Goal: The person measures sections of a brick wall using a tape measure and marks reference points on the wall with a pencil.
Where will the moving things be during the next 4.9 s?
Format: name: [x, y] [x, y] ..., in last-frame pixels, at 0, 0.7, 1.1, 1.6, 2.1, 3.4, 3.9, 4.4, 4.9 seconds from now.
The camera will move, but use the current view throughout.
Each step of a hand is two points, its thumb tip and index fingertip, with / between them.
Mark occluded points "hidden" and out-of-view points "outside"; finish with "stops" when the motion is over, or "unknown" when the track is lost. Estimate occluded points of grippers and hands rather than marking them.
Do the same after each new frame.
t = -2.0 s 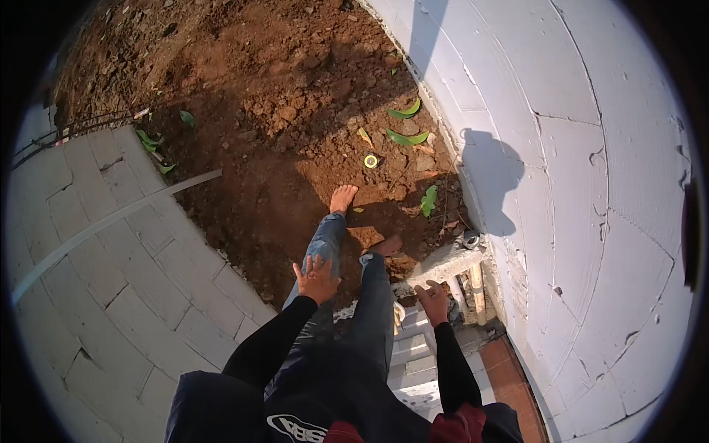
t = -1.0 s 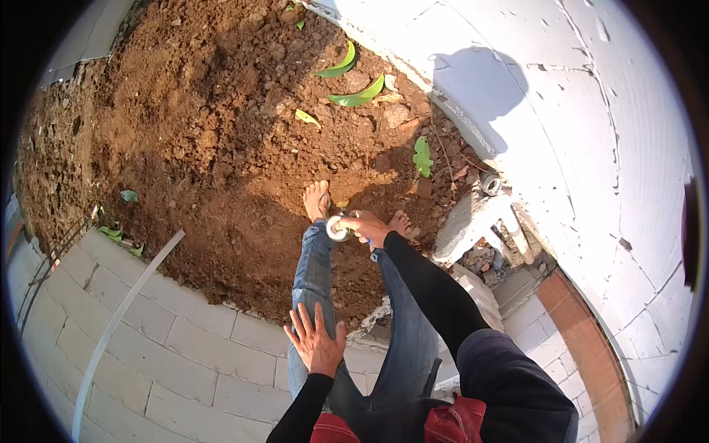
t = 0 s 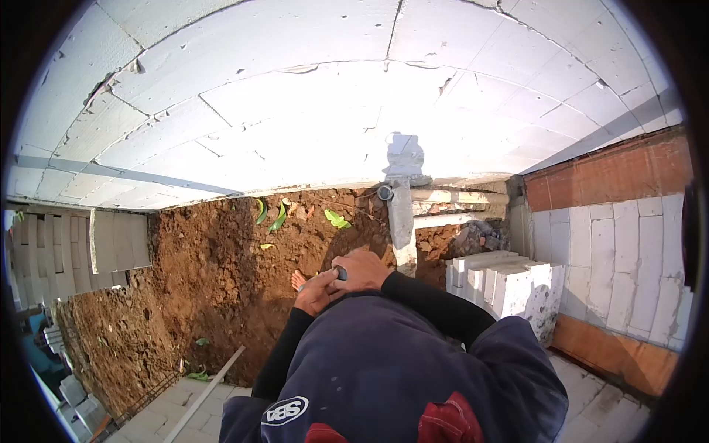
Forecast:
tape measure with white blade: [340, 274] [461, 254] [377, 249] [388, 246] [346, 225] [487, 210] [506, 193] [476, 178] [394, 163]
left hand: [332, 271]/[337, 273] [189, 270]/[195, 268] [284, 244]/[293, 245] [187, 239]/[193, 239] [220, 229]/[226, 228] [266, 234]/[270, 236] [289, 224]/[295, 222] [216, 199]/[220, 198] [214, 181]/[216, 181]
right hand: [337, 284]/[342, 268] [461, 259]/[465, 253] [374, 246]/[383, 244] [452, 246]/[464, 239] [352, 225]/[360, 223] [507, 217]/[516, 218] [529, 207]/[537, 206] [492, 190]/[493, 182] [392, 165]/[397, 164]

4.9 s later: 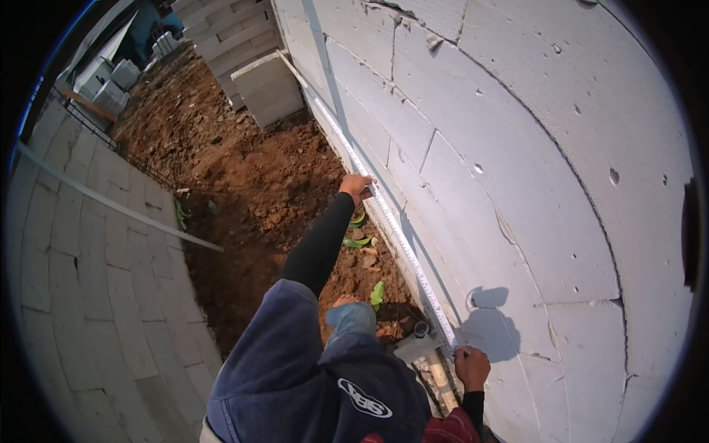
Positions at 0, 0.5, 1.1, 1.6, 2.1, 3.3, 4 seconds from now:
tape measure with white blade: [461, 353] [469, 348] [497, 375] [503, 368] [502, 367] [500, 366] [507, 386]
left hand: [369, 177]/[370, 178] [379, 191]/[378, 190] [384, 230]/[377, 229] [374, 247]/[365, 243] [397, 254]/[390, 248] [428, 256]/[422, 251] [418, 249]/[411, 249]
right hand: [459, 349]/[461, 351] [466, 344]/[469, 347] [495, 370]/[497, 374] [498, 364]/[500, 371] [496, 363]/[497, 371] [496, 361]/[494, 369] [506, 383]/[508, 390]

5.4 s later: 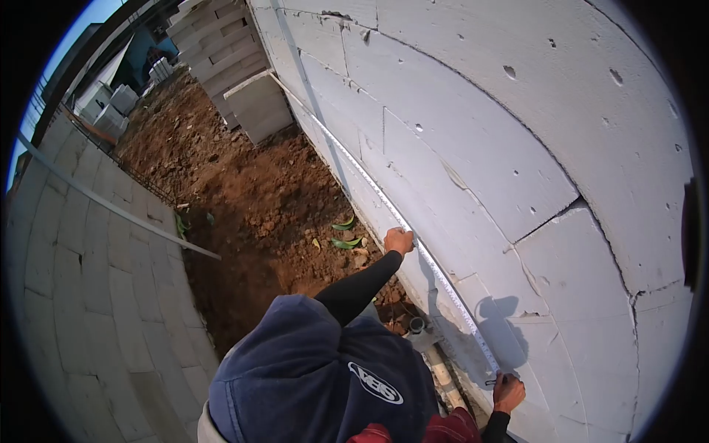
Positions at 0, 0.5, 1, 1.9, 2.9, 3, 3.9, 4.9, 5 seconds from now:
tape measure with white blade: [504, 379] [504, 369] [506, 366] [508, 365] [499, 362] [497, 362] stops
left hand: [410, 233]/[406, 241] [412, 232]/[410, 231] [414, 230]/[414, 233] [415, 232]/[412, 233] [349, 274]/[346, 276] [344, 268]/[342, 266] [338, 264]/[332, 259] [339, 269]/[331, 260] [337, 270]/[329, 261]
right hand: [501, 374]/[505, 380] [502, 363]/[504, 373] [504, 361]/[506, 370] [503, 359]/[504, 370] [498, 357]/[500, 368] [495, 357]/[498, 367] [488, 356]/[492, 366] stops

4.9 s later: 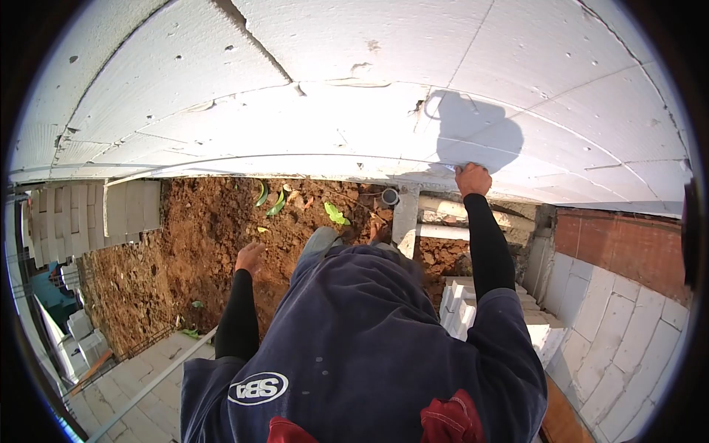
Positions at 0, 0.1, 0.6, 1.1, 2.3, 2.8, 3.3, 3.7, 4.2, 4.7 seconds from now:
left hand: [262, 244]/[255, 243] [262, 245]/[255, 245] [265, 246]/[258, 246] [270, 246]/[262, 246] [295, 265]/[286, 257] stops

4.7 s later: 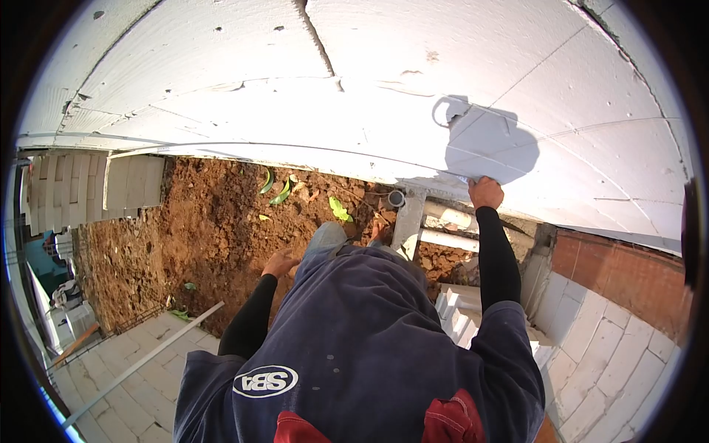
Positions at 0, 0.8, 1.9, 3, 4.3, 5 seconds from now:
tape measure with white blade: [476, 181] [477, 181] [477, 179] [476, 181] [347, 243] [248, 307]
left hand: [300, 261]/[290, 250] [300, 264]/[291, 251] [298, 263]/[290, 250] [301, 264]/[294, 252] [262, 285]/[268, 281] [225, 309]/[236, 301]
right hand: [469, 181]/[483, 187] [469, 181]/[483, 186] [468, 180]/[482, 185] [470, 182]/[484, 187] [339, 244]/[347, 247] [239, 298]/[248, 302]

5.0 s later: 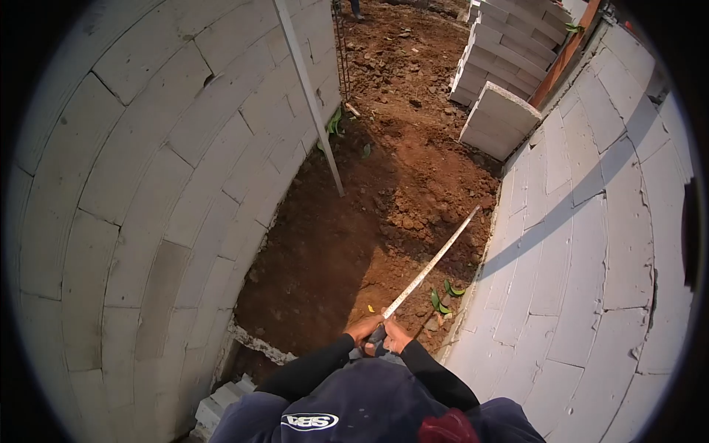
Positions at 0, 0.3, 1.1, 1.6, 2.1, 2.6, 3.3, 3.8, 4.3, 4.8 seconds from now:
tape measure with white blade: [377, 334] [327, 356] [240, 431] [222, 384] [214, 374] [200, 357] [224, 317] [230, 310] [235, 301] [243, 293]
left hand: [384, 318]/[385, 323] [337, 332]/[342, 340] [248, 425]/[253, 427] [231, 380]/[238, 385] [222, 368]/[228, 370] [211, 356]/[216, 361] [227, 312]/[230, 316] [232, 308]/[235, 312] [239, 300]/[243, 303] [247, 288]/[251, 291]
right hand: [382, 316]/[375, 322] [347, 314]/[349, 321] [270, 268]/[275, 273] [259, 234]/[259, 240] [262, 233]/[263, 239] [262, 208]/[262, 211] [273, 210]/[276, 208] [277, 202]/[278, 200] [273, 206]/[277, 199] [283, 201]/[288, 195]

